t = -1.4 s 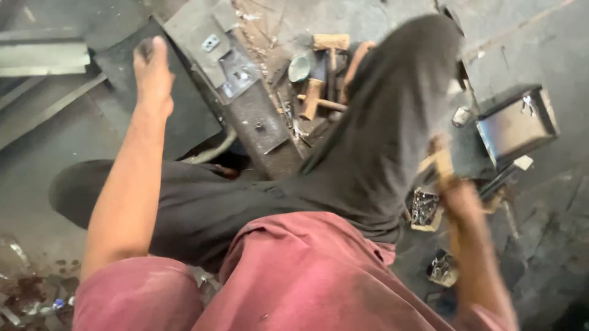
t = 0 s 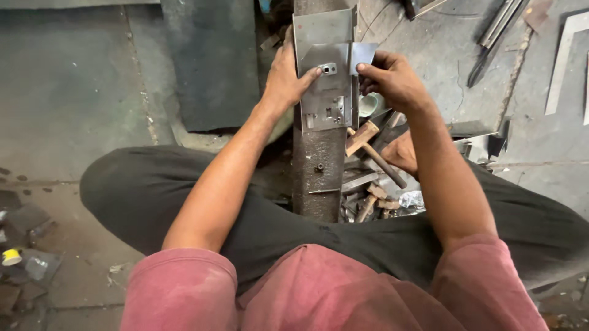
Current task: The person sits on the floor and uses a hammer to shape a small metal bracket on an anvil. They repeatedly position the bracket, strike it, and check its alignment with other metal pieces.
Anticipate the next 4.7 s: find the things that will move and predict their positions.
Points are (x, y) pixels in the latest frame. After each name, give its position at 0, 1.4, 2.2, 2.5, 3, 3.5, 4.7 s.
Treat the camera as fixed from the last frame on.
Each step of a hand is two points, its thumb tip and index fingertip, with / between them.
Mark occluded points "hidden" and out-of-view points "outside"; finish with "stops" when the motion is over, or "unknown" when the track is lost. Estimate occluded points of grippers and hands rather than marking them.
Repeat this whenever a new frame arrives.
wooden mallet: (366, 143) (366, 143) (360, 131) (408, 79) (371, 95) (407, 77) (372, 92)
small angular metal bracket: (337, 66) (365, 80) (314, 74) (314, 70) (310, 69) (313, 72) (315, 70)
rectangular sheet metal housing: (326, 74) (343, 35) stops
left hand: (322, 69)/(289, 21) (366, 85)/(354, 47) (320, 81)/(297, 65) (320, 79)/(295, 60) (321, 78)/(294, 61) (323, 81)/(295, 60) (323, 76)/(299, 59)
right hand: (357, 62)/(354, 61) (345, 87)/(346, 101) (358, 149)/(363, 149) (373, 136)/(372, 140) (378, 140)/(371, 146) (367, 131)/(371, 130) (348, 140)/(356, 142)

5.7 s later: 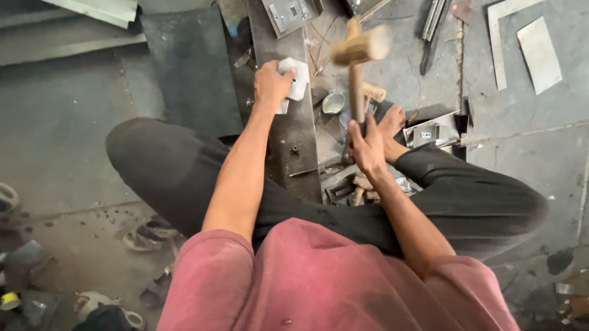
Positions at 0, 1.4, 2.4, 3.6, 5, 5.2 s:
wooden mallet: (357, 59) (324, 80) (338, 70) (304, 97) hidden hidden
small angular metal bracket: (294, 79) (294, 80) (271, 92) (285, 69) (288, 55) (333, 25)
rectangular sheet metal housing: (290, 14) (290, 14) (290, 14) (290, 14) (290, 14) outside
left hand: (295, 66)/(279, 60) (297, 69)/(284, 62) (266, 72)/(263, 70) (289, 44)/(296, 53) (260, 15)/(269, 18) (286, 18)/outside
right hand: (349, 121)/(353, 116) (338, 130)/(345, 128) (333, 130)/(337, 131) (348, 138)/(350, 124) (321, 64)/(316, 62) (353, 45)/(350, 45)

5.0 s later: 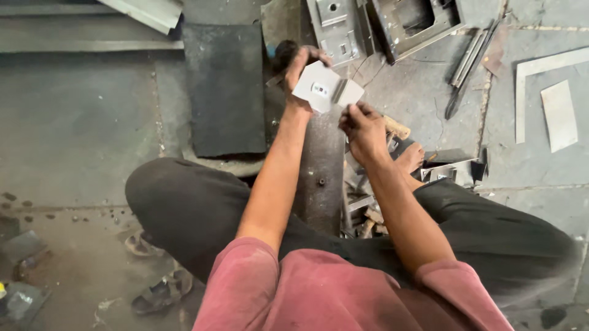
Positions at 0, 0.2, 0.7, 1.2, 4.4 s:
small angular metal bracket: (325, 89) (373, 66) (335, 83) (336, 84) hidden
rectangular sheet metal housing: (339, 29) (334, 22) (326, 90) (330, 89) hidden
left hand: (305, 48)/(312, 52) (327, 52)/(304, 28) (307, 132)/(285, 89) (327, 87)/(296, 35) unknown
right hand: (356, 102)/(351, 100) (389, 88)/(386, 88) (359, 74)/(352, 76) (357, 88)/(357, 91) (346, 227)/(366, 222)

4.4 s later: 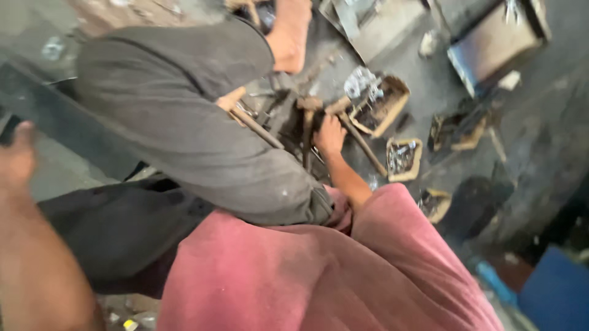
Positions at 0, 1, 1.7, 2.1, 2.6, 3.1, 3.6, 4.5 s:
small angular metal bracket: hidden (41, 48) (41, 48) (41, 48) (41, 48) (41, 48) (51, 36) (57, 37)
rectangular sheet metal housing: hidden (115, 37) (145, 40) (147, 42) (151, 43) (151, 41) (160, 38) (161, 43)
small square metal lock: hidden (136, 54) (168, 62) (166, 64) (166, 62) (170, 63) (182, 60) (191, 74)
right hand: (310, 128)/(325, 107) (157, 66)/(93, 34) (195, 70)/(142, 39) (191, 68)/(141, 42) (191, 67)/(141, 42) (187, 69)/(139, 46) outside (153, 5)/(158, 7)

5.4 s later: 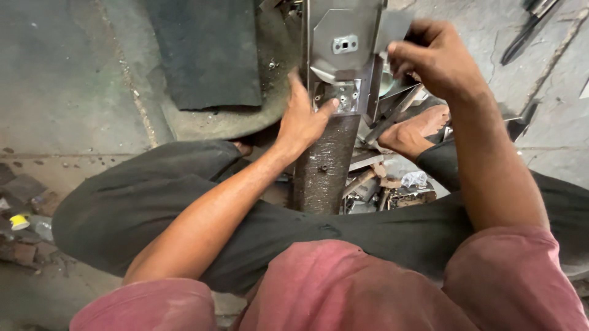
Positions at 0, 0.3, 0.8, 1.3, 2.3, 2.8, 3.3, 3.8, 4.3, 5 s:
wooden mallet: hidden hidden hidden hidden (429, 47) (464, 83) (376, 102) (402, 68) (370, 72) (356, 62)
small angular metal bracket: (352, 42) (351, 45) (343, 6) (350, 44) (296, 43) (303, 45) (303, 45) (303, 46) (304, 45) (308, 54)
rectangular sheet metal housing: (342, 53) (341, 53) (338, 23) (337, 27) (334, 37) stops
small square metal lock: (338, 97) (336, 98) (339, 59) (337, 84) hidden hidden hidden hidden hidden hidden
left hand: (335, 103)/(293, 68) (335, 101)/(288, 66) (332, 66)/outside (324, 49)/(319, 27) (305, 46)/(291, 23) (310, 43)/(292, 22) (311, 41)/(290, 21) (311, 41)/(288, 22) (312, 39)/(289, 19) (316, 52)/(303, 38)
right hand: (392, 42)/(392, 39) (388, 52)/(384, 44) (383, 10)/(379, 5) (423, 18)/(410, 27) (397, 132)/(396, 134) (380, 153)/(380, 157) (377, 152)/(388, 148) (366, 141)/(374, 137) (363, 139)/(370, 138) (360, 129)/(375, 124)

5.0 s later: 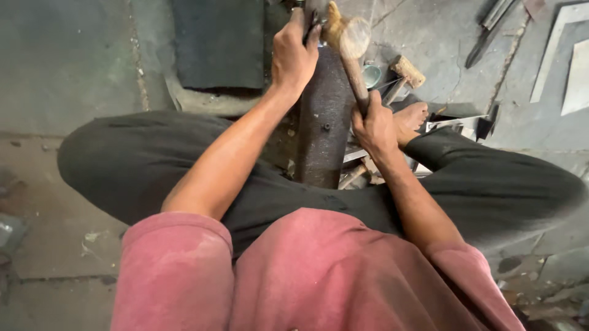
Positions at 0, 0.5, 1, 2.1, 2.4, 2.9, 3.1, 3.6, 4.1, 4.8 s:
wooden mallet: (350, 48) (355, 27) (418, 28) (393, 72) (378, 75) (400, 29) (463, 93) (365, 33) (346, 49) (361, 48)
small angular metal bracket: (314, 18) (318, 22) (318, 31) (319, 25) (319, 27) (321, 27) (300, 8) (317, 46) (318, 48) (318, 52)
left hand: (318, 28)/(307, 16) (322, 66)/outside (321, 68)/outside (322, 66)/outside (321, 65)/outside (326, 67)/outside (316, 37)/outside (318, 7)/(319, 17) outside/(332, 15) outside
right hand: (356, 106)/(369, 101) (358, 103)/(368, 101) (373, 97)/(386, 94) (361, 112)/(366, 116) (357, 111)/(363, 106) (364, 99)/(375, 92) (394, 97)/(401, 92) (353, 96)/(360, 92) (373, 96)/(386, 88) (370, 115)/(381, 107)

